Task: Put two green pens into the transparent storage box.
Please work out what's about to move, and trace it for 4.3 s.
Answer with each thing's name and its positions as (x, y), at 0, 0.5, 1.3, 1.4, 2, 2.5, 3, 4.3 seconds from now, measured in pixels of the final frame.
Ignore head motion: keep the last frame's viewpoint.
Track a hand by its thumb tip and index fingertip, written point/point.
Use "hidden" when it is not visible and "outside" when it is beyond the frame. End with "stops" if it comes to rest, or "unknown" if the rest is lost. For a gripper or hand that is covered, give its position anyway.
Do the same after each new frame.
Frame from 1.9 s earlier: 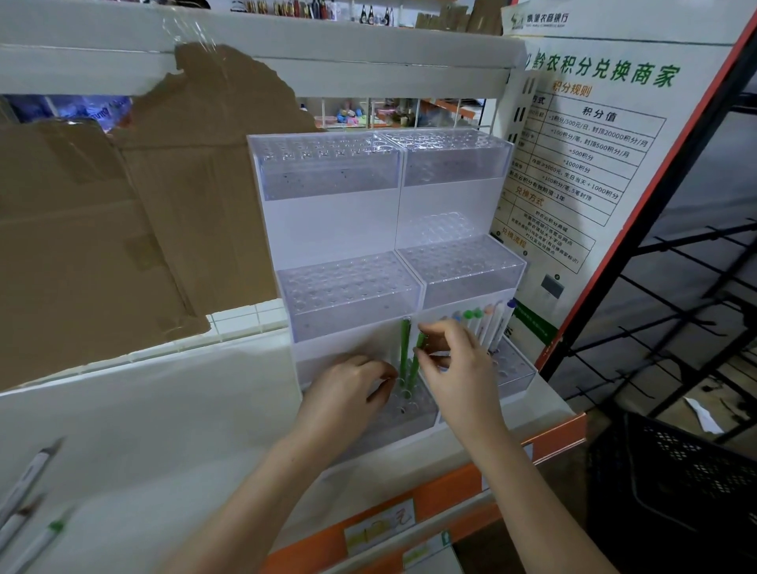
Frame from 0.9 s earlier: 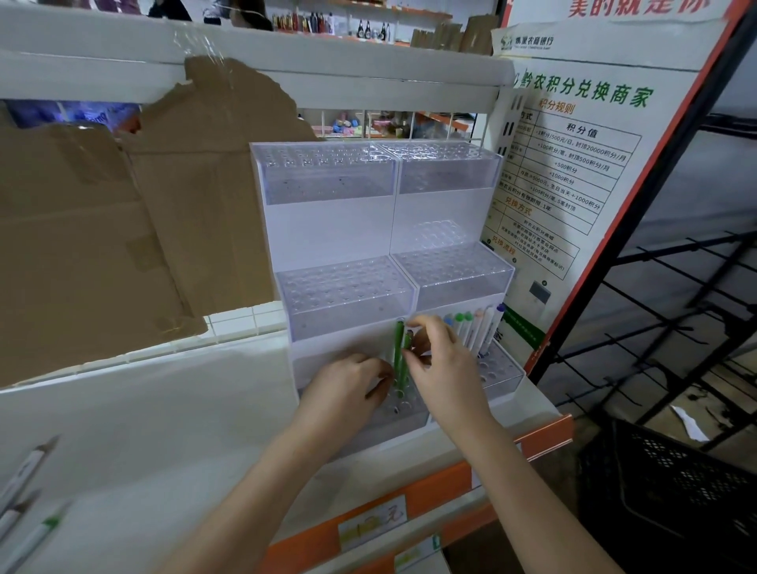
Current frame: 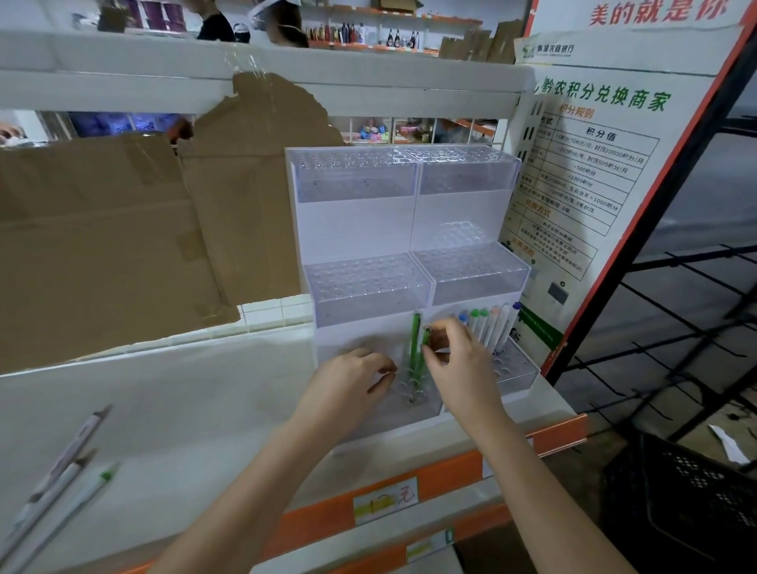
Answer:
left hand: (393, 369)/(397, 364) (397, 369)/(401, 365) (319, 389)/(322, 373) (274, 402)/(279, 384) outside outside outside outside
right hand: (421, 346)/(427, 332) (418, 344)/(426, 329) (327, 419)/(324, 389) (285, 442)/(276, 408) (80, 479)/(69, 458) outside outside outside

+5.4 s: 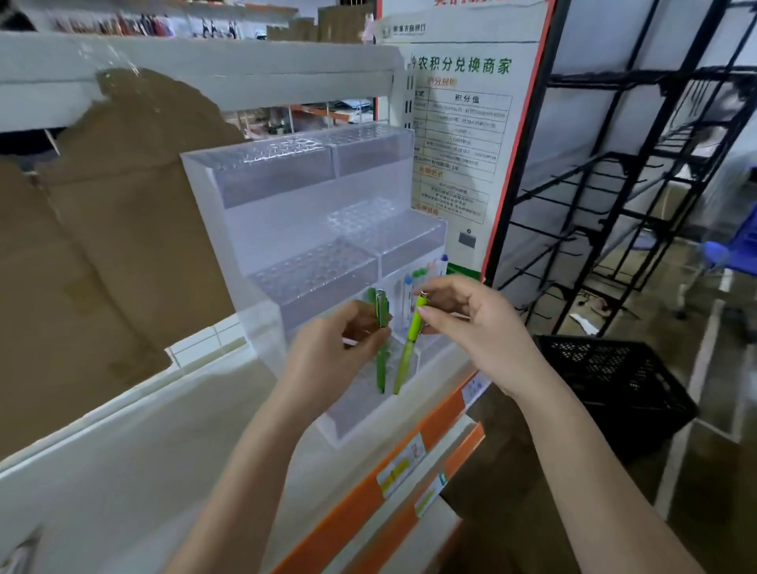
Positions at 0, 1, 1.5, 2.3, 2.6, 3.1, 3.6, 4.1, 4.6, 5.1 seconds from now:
green pen with silver clip: (382, 342) (352, 327) (349, 330) (352, 329) (354, 331) (359, 329) (353, 328) (363, 327) (371, 319) (380, 304)
lime green pen: (409, 343) (370, 292) (372, 292) (371, 315) stops
left hand: (383, 332)/(390, 323) (352, 321)/(352, 310) (348, 324)/(347, 312) (354, 324)/(350, 312) (356, 326)/(352, 315) (360, 321)/(356, 309) (356, 321)/(352, 310) (364, 319)/(363, 307) (373, 314)/(370, 298) (367, 324)/(369, 314)
right hand: (416, 308)/(409, 292) (367, 266)/(364, 259) (369, 265)/(366, 257) (368, 295)/(369, 285) (369, 298)/(372, 290) (371, 303)/(371, 290) (369, 305)/(370, 292) (365, 291)/(364, 285) (375, 271)/(375, 272) (381, 279)/(380, 275)

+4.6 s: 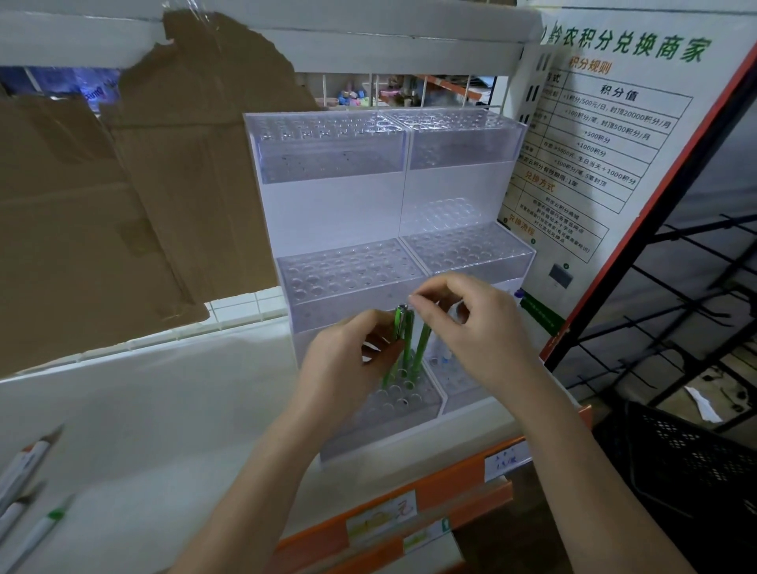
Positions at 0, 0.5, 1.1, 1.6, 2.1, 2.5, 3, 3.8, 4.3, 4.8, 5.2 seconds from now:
green pen with silver clip: (394, 347) (405, 336) (406, 350) (405, 356) (405, 356) (404, 356) (404, 355) (404, 349) stops
left hand: (398, 341)/(400, 322) (389, 350)/(395, 338) (361, 381)/(364, 375) (365, 381)/(368, 377) (372, 373)/(375, 373) (372, 376)/(376, 372) (373, 373)/(377, 369) (376, 374)/(380, 369) (380, 377)/(385, 369) (381, 378)/(384, 369) (336, 388)/(338, 381)
right hand: (407, 297)/(408, 297) (415, 307)/(415, 301) (414, 314)/(416, 309) (413, 331)/(420, 330) (409, 338)/(419, 332) (404, 336)/(415, 332) (404, 338)/(411, 326) (428, 320)/(434, 307) (418, 324)/(417, 311) (423, 329)/(422, 306) (366, 341)/(366, 313)

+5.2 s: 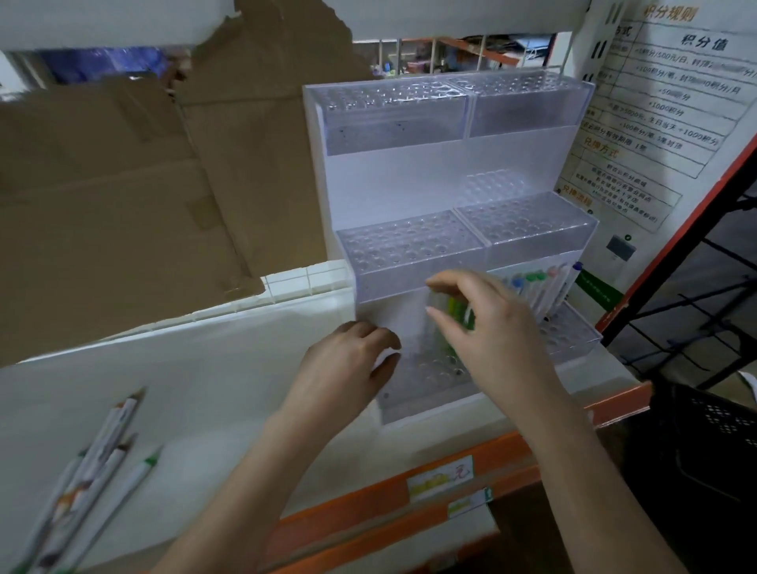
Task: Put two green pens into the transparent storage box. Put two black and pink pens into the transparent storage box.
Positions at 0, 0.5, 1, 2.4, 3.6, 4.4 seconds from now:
pink pen: hidden outside outside outside outside (435, 386)
black pen: hidden hidden hidden outside outside (381, 376)
left hand: (396, 356)/(396, 350) (176, 459)/(170, 443) outside outside outside (394, 351)/(392, 346)
right hand: (428, 310)/(429, 283) (234, 454)/(227, 430) outside outside outside (461, 349)/(461, 337)

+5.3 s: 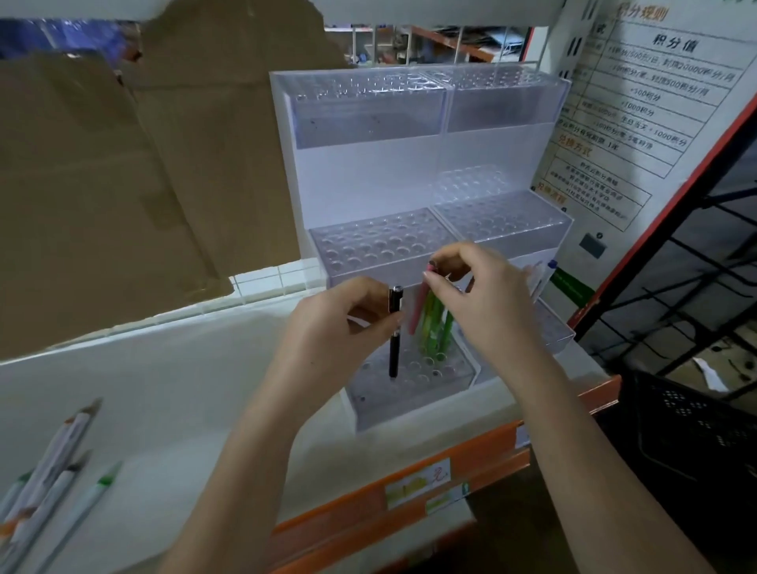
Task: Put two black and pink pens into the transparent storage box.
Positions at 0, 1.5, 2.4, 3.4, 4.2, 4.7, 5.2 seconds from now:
pink pen: (420, 301) (414, 324) stops
black pen: (394, 331) (385, 330) (428, 309) (423, 330) (423, 338) stops
left hand: (401, 316)/(399, 312) (392, 316)/(388, 309) (421, 318)/(412, 307) (397, 352)/(396, 346) (331, 365)/(328, 362) outside outside
right hand: (425, 270)/(428, 263) (424, 300)/(433, 301) (431, 280)/(434, 269) (432, 308)/(437, 302) (343, 362)/(336, 353) (58, 499)/(59, 474) outside

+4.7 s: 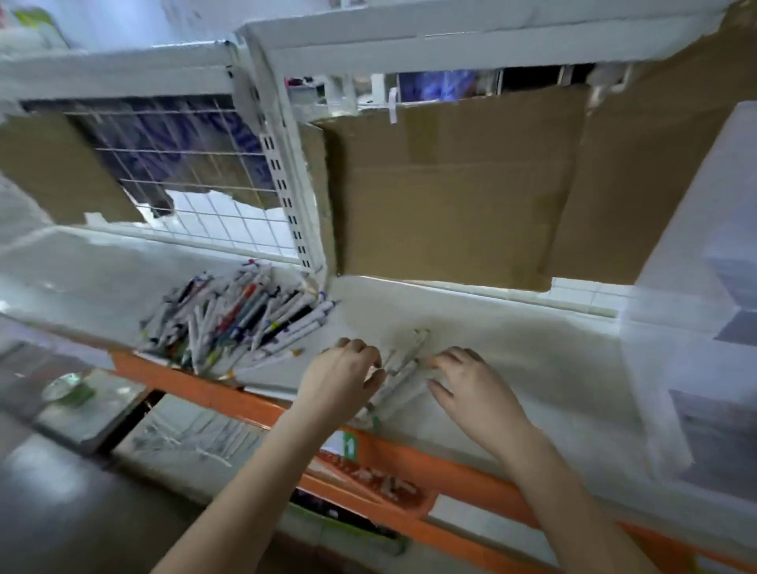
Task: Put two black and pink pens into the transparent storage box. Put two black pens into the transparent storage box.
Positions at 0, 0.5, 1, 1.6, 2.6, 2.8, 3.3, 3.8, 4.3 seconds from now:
black pen with gold trim: (290, 322) (290, 322) (297, 327) (295, 328) (423, 552) outside outside outside outside
black pen with silver trim: hidden (251, 309) (264, 327) (259, 303) (435, 498) (550, 573) outside (754, 389) outside
left hand: (385, 362)/(381, 354) (238, 314)/(242, 313) (282, 282)/(271, 287) (272, 268)/(268, 273) (462, 462)/(469, 471) (598, 548)/(619, 566) outside outside outside
right hand: (424, 373)/(422, 359) (301, 317)/(303, 310) (308, 309)/(305, 304) (307, 315)/(302, 309) (469, 524)/(477, 505) outside outside outside outside

